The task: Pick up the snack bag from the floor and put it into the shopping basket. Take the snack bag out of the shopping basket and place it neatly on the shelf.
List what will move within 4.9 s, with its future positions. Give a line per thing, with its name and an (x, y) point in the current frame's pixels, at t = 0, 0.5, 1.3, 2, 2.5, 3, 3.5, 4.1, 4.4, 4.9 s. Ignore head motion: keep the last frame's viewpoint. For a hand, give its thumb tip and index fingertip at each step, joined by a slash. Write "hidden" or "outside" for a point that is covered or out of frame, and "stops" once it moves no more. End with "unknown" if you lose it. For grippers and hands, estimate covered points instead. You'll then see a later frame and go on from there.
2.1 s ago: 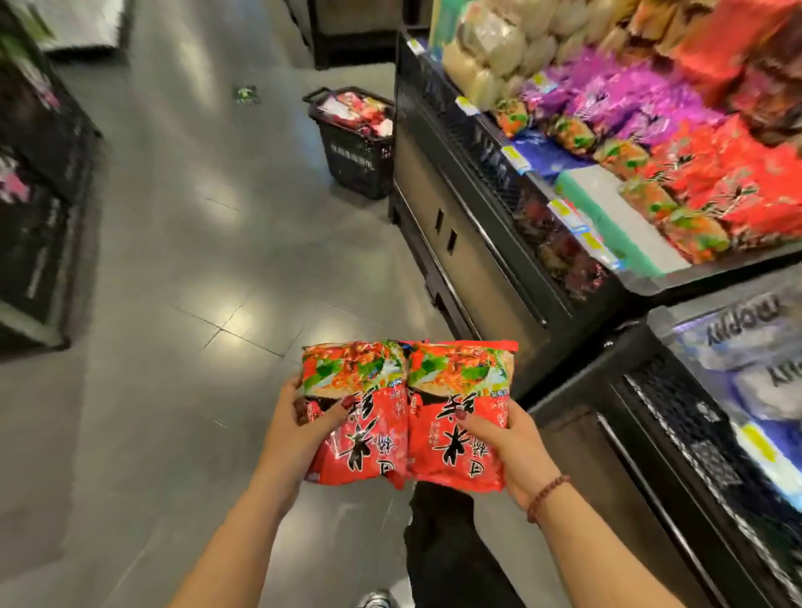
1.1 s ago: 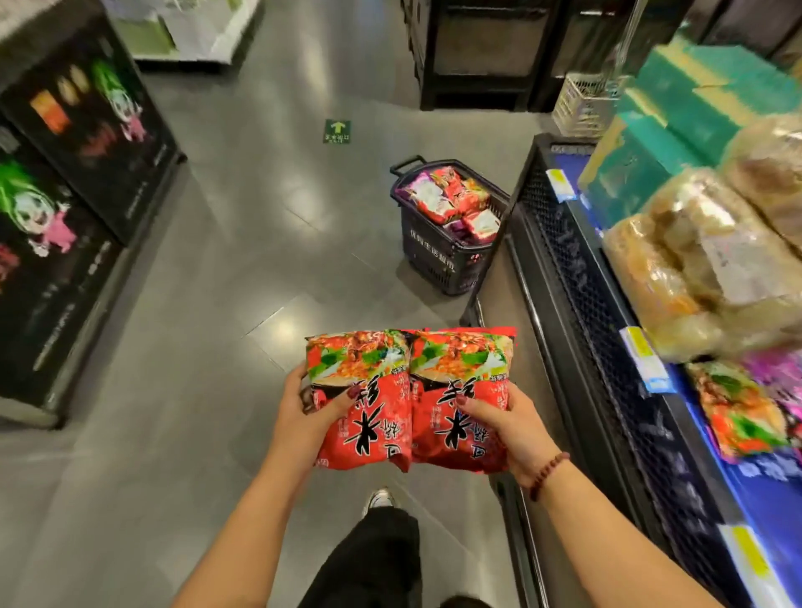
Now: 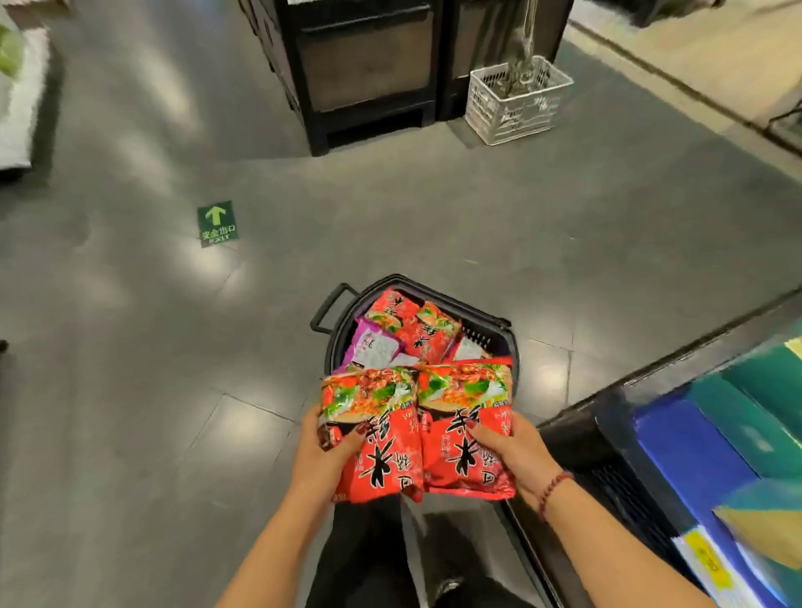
red noodle snack bag: (373, 432) (405, 328) (428, 328) stops
red noodle snack bag: (466, 427) (471, 374) (470, 354) stops
left hand: (364, 432)/(339, 403) (405, 311)/(389, 292) (469, 345)/(469, 318) (447, 348)/(458, 336) (405, 279)/(411, 269) (370, 238)/(388, 236) (413, 244)/(432, 245) (452, 289)/(467, 287) (453, 309)/(462, 305) (460, 310)/(454, 307)
right hand: (465, 427)/(470, 412) (470, 366)/(476, 361) (459, 399)/(492, 380) (462, 383)/(485, 365) (460, 311)/(479, 295) (411, 278)/(433, 279) (416, 329)/(443, 340) (403, 390)/(405, 412) (401, 421)/(395, 428) (394, 424)/(379, 408)

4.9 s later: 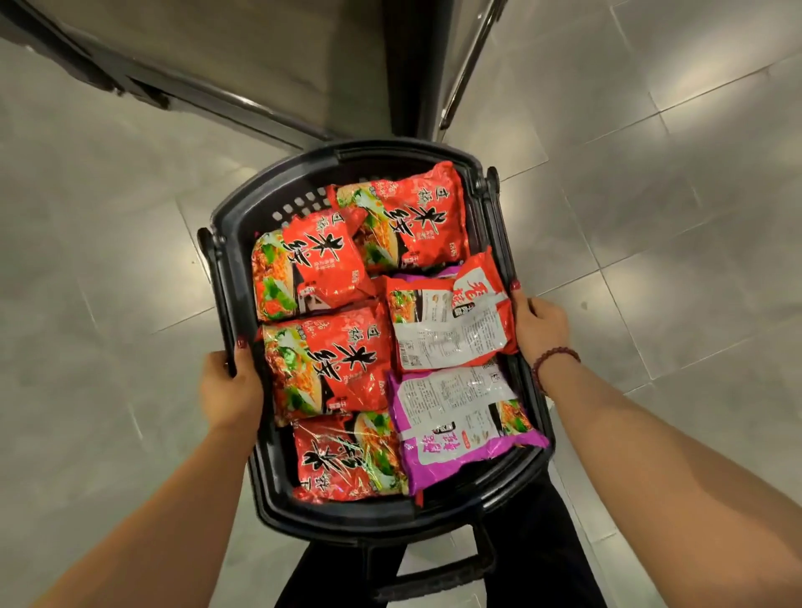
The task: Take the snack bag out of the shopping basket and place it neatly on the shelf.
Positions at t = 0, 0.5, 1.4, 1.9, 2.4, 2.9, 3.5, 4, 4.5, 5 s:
black shopping basket: (378, 341) (564, 377) outside outside outside outside outside outside stops
left hand: (239, 345)/(241, 361) (364, 319)/(363, 345) outside outside outside outside outside outside outside outside
right hand: (514, 284)/(514, 323) outside outside outside outside outside outside outside outside outside

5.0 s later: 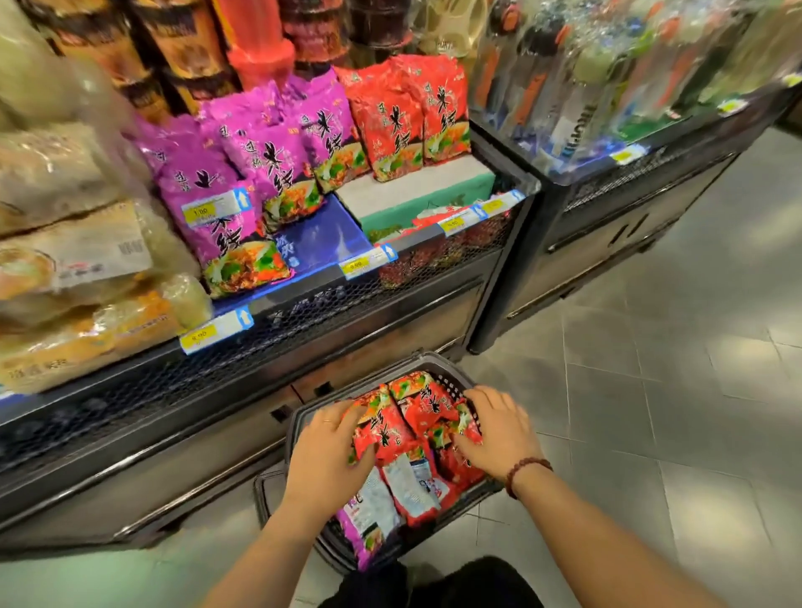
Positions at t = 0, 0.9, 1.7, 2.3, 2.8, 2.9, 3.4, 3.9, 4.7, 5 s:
red noodle snack bag: (382, 426) (382, 426) (382, 426) (378, 422) (384, 417) (389, 406) (438, 321) (442, 237) (420, 212) (440, 172)
red noodle snack bag: (424, 401) (424, 401) (403, 406) (337, 458) (346, 470) (345, 472) (359, 412) (343, 314) (320, 220) (363, 164)
left hand: (372, 448)/(363, 418) (410, 446)/(386, 438) (429, 448)/(383, 417) (346, 465)/(340, 460) (355, 476)/(347, 473) (354, 478)/(343, 477) (375, 419)/(358, 414) (360, 324)/(351, 308) (343, 225)/(323, 220) (377, 177)/(361, 182)
right hand: (452, 429)/(461, 387) (439, 415)/(425, 380) (408, 404)/(402, 404) (375, 406)/(391, 396) (379, 410)/(387, 405) (388, 401)/(394, 393) (458, 309)/(437, 317) (467, 245)/(450, 235) (451, 220)/(445, 195) (462, 183)/(451, 179)

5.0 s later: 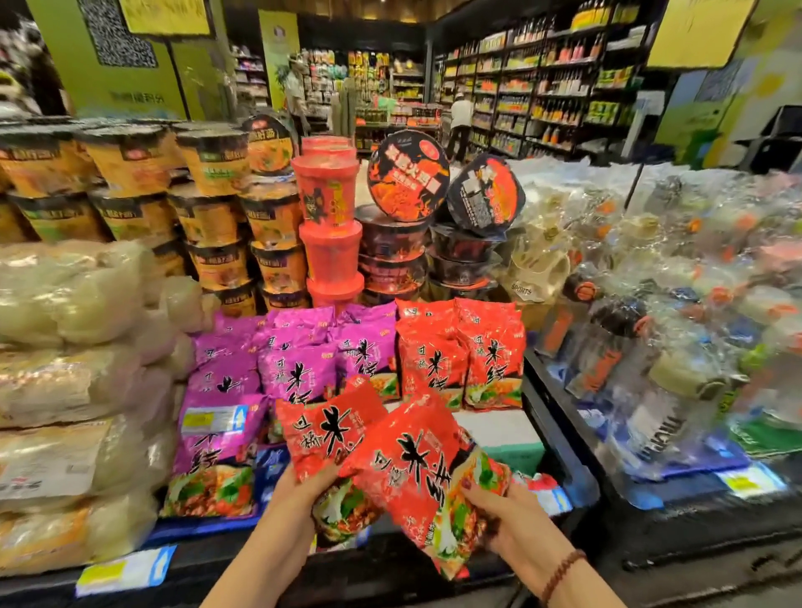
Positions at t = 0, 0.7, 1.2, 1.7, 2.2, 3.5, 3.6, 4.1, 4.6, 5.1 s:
red noodle snack bag: (426, 479) (497, 394) (499, 403) (494, 406) (492, 397) (502, 385) stops
red noodle snack bag: (332, 449) (434, 386) (440, 389) (440, 384) (428, 385) stops
left hand: (349, 464)/(345, 448) (441, 384)/(415, 378) (434, 393)/(422, 373) (469, 416)/(449, 361) (457, 441)/(447, 367) (322, 599)/(319, 539) outside/(281, 599) outside outside outside
right hand: (457, 496)/(455, 473) (509, 411)/(511, 410) (514, 409)/(531, 400) (489, 440)/(491, 376) (481, 436)/(487, 366) (391, 563)/(405, 519) outside/(376, 564) outside outside outside

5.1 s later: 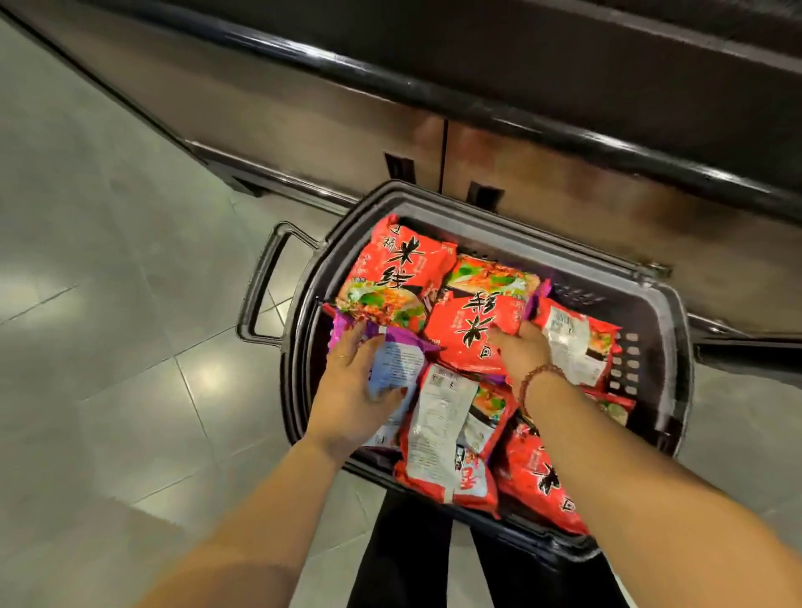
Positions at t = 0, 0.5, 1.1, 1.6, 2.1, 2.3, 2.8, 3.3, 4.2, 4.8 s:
red noodle snack bag: (480, 313) (455, 367) (398, 370) (311, 325) (304, 335) (302, 354) hidden hidden hidden hidden
red noodle snack bag: (393, 276) (393, 276) (393, 276) (408, 268) (449, 258) (514, 263) hidden hidden hidden hidden
left hand: (404, 386)/(381, 333) (395, 386)/(385, 258) (357, 404)/(365, 362) (311, 364)/(298, 343) (309, 379)/(286, 357) (312, 420)/(276, 360) unknown
right hand: (487, 329)/(490, 327) (472, 358)/(465, 344) (385, 304)/(383, 290) (378, 278)/(414, 288) (438, 283)/(459, 273) (500, 305)/(526, 288) unknown

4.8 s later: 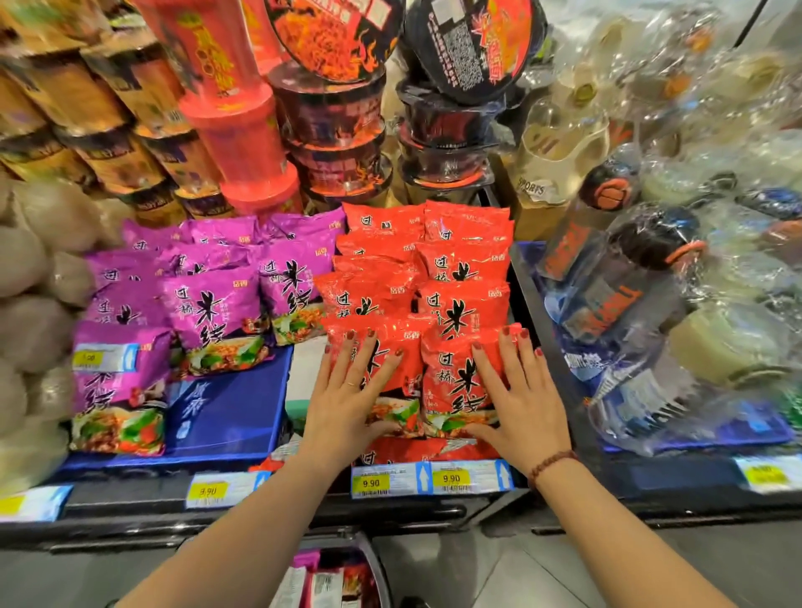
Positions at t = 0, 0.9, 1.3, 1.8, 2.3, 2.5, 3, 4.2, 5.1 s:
purple noodle snack bag: outside outside outside outside outside outside outside outside (247, 486)
red noodle snack bag with white label: outside outside outside outside outside outside outside outside (408, 435)
left hand: (401, 430)/(394, 346) (364, 427)/(367, 381) (214, 568)/(226, 520) outside outside outside outside outside (226, 500)/(232, 460)
right hand: (460, 435)/(479, 340) (440, 431)/(449, 367) (315, 547)/(314, 491) outside outside outside outside outside/(177, 567) (402, 474)/(410, 448)

